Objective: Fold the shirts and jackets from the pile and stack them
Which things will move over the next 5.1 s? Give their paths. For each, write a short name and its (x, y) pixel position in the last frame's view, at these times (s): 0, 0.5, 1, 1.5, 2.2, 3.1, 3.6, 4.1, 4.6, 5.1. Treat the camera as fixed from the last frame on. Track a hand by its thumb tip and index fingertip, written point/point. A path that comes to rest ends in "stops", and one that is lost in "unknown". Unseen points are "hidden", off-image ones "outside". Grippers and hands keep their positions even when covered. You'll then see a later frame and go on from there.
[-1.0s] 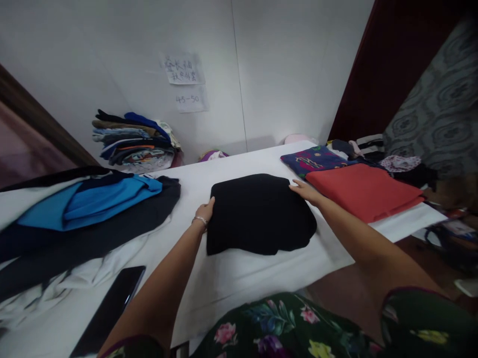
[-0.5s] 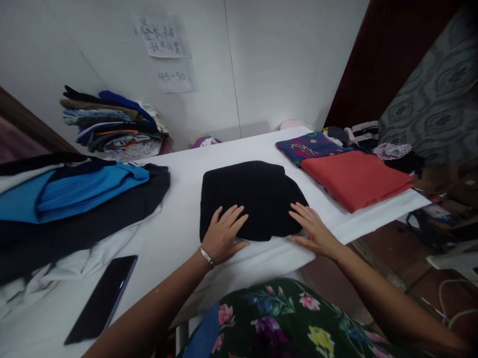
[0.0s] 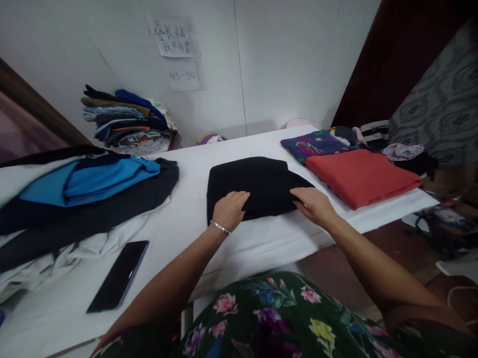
left hand: (241, 209)/(250, 195) (265, 213)/(262, 187) (248, 198)/(255, 194) (252, 211)/(256, 194) (237, 209)/(247, 190) (231, 210)/(244, 196) (211, 226)/(219, 207) (245, 197)/(241, 183) (245, 199)/(242, 186) (246, 160)/(242, 154)
right hand: (295, 201)/(288, 193) (293, 189)/(286, 183) (294, 200)/(287, 186) (295, 205)/(286, 195) (279, 209)/(268, 193) (271, 196)/(269, 184) (275, 197)/(273, 185) (275, 191)/(274, 179) (257, 153)/(264, 149) (261, 156)/(269, 151)

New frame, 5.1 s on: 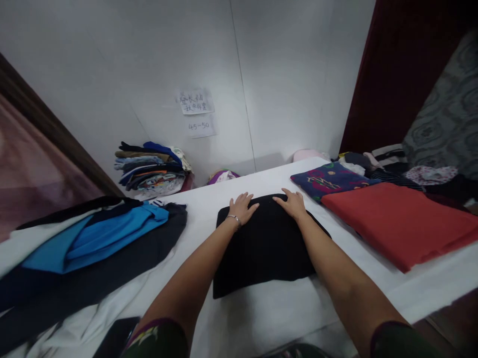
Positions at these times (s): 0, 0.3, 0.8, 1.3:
left hand: (257, 203)/(253, 195) (264, 199)/(256, 204) (264, 203)/(254, 210) (261, 210)/(256, 202)
right hand: (273, 198)/(281, 190) (277, 195)/(280, 197) (282, 199)/(284, 202) (281, 202)/(284, 206)

